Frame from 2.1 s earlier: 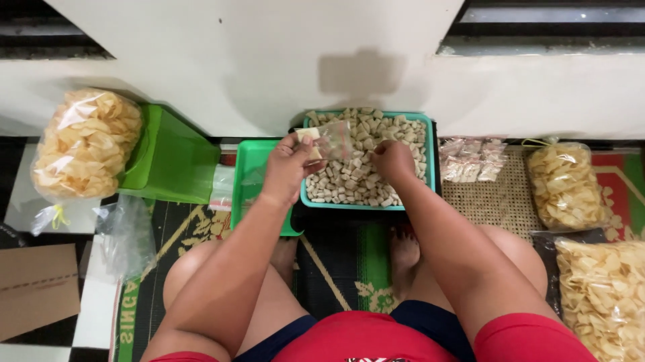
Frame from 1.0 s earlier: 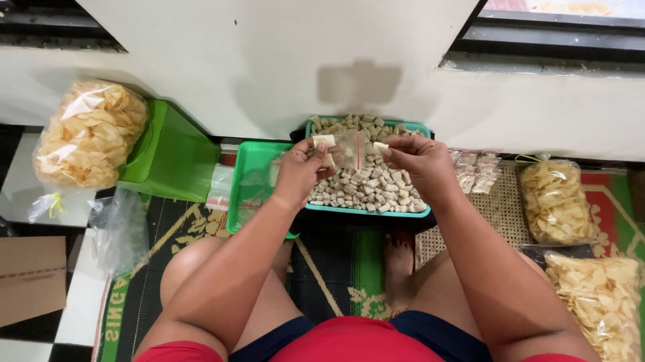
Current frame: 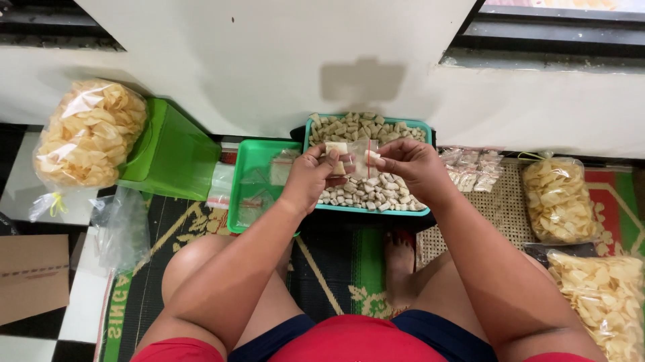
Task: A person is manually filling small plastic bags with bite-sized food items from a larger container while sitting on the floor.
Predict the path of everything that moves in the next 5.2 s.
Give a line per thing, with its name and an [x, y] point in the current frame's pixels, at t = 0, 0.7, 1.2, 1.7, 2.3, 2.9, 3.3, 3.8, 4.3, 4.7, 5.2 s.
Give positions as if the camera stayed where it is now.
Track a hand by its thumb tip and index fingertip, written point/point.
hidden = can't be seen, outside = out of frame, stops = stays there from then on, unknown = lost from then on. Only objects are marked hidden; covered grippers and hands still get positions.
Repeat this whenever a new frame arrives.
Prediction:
small clear zip bag: [351, 159] [351, 161] [349, 160] [352, 164] [352, 166] [353, 167] [350, 166] [349, 166] [352, 166] [351, 166] [336, 151]
pale pillow-shaped snack piece: [372, 158] [362, 162] [359, 162] [352, 168] [349, 170] [344, 177] [339, 176] hidden hidden hidden [320, 160]
left hand: [336, 150]/[338, 147] [337, 153]/[340, 150] [335, 150]/[337, 148] [339, 154]/[339, 152] [340, 156]/[338, 154] [344, 158]/[340, 155] [341, 155]/[341, 155] [341, 158]/[341, 153] [344, 159]/[341, 153] [344, 154]/[344, 153] [327, 144]/[325, 138]
right hand: [377, 163]/[378, 152] [367, 167]/[367, 159] [369, 170]/[372, 158] [364, 178]/[363, 166] [361, 172]/[366, 179] [364, 171]/[365, 168] [362, 173]/[363, 174] [363, 175]/[364, 184] [367, 173]/[371, 183] [364, 174]/[367, 185] [396, 150]/[387, 138]

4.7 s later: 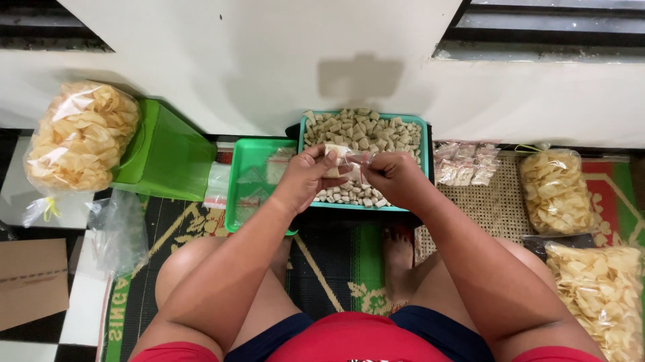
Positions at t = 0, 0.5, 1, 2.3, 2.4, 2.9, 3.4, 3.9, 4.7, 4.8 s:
small clear zip bag: [346, 163] [330, 148] [326, 146] [332, 149] [335, 151] [345, 160] stops
pale pillow-shaped snack piece: hidden hidden hidden [371, 151] [369, 154] [364, 163] [353, 168] [348, 170] stops
left hand: [338, 151]/[339, 150] [320, 141]/[319, 136] [316, 139]/[318, 133] [323, 142]/[326, 136] [326, 144]/[329, 138] [337, 152]/[339, 147] stops
right hand: [358, 171]/[362, 182] [390, 146]/[381, 134] [385, 156]/[386, 150] [376, 152]/[377, 144] [374, 157]/[375, 148] [366, 166]/[366, 157] [362, 172]/[362, 161] [361, 176]/[358, 168] [364, 181]/[357, 169] [362, 181]/[355, 167]

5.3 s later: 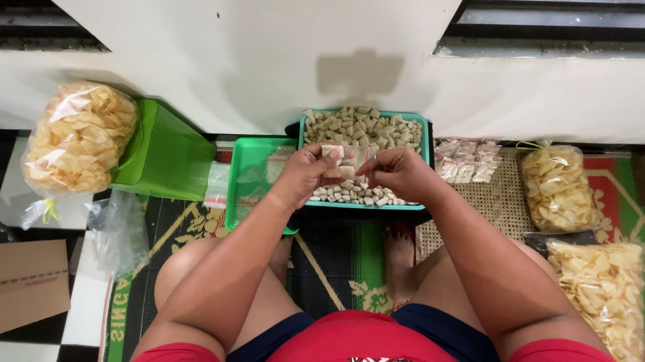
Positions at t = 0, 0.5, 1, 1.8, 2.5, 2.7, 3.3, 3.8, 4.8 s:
small clear zip bag: [346, 162] [343, 161] [335, 145] [312, 144] [316, 148] [317, 149] [327, 153] [335, 159] [334, 164]
pale pillow-shaped snack piece: [346, 172] [344, 169] [332, 156] [313, 154] [317, 158] [318, 158] [328, 161] [334, 168] [334, 172]
pale pillow-shaped snack piece: hidden hidden hidden hidden hidden hidden [365, 149] [356, 158] [339, 155]
left hand: [339, 151]/[343, 147] [335, 149]/[341, 145] [323, 137]/[327, 131] [301, 135]/[306, 131] [305, 139]/[310, 134] [308, 140]/[311, 135] [320, 145]/[322, 138] [328, 151]/[330, 145] [335, 158]/[327, 149]
right hand: [369, 176]/[360, 171] [365, 176]/[359, 164] [375, 151]/[366, 144] [402, 160]/[402, 156] [387, 176]/[396, 170] [390, 163]/[395, 156] [368, 150]/[373, 144] [361, 164]/[365, 154] [347, 169]/[350, 158]

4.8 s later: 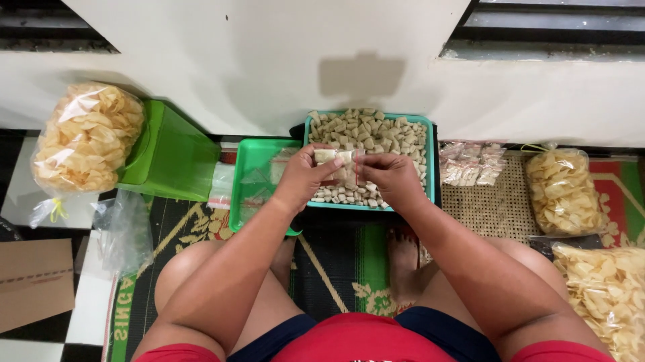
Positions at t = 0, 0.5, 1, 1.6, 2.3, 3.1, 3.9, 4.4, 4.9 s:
small clear zip bag: [340, 166] [341, 165] [341, 165] [340, 166] [338, 164] [341, 167] [322, 156] stops
pale pillow-shaped snack piece: [340, 174] hidden hidden [341, 175] [337, 174] [340, 178] [323, 167] stops
pale pillow-shaped snack piece: [345, 157] [345, 157] [344, 156] [343, 157] [342, 157] [345, 159] [325, 148] stops
left hand: [341, 160]/[333, 151] [342, 162]/[334, 151] [342, 161]/[337, 150] [339, 160]/[334, 152] [337, 158]/[333, 145] [342, 162]/[336, 146] [321, 149]/[316, 136] stops
right hand: [352, 171]/[356, 160] [352, 177]/[351, 174] [354, 176]/[352, 172] [353, 176]/[351, 169] [350, 176]/[349, 169] [363, 176]/[356, 177] [418, 158]/[416, 153] [419, 174]/[418, 173] [427, 174]/[422, 170]

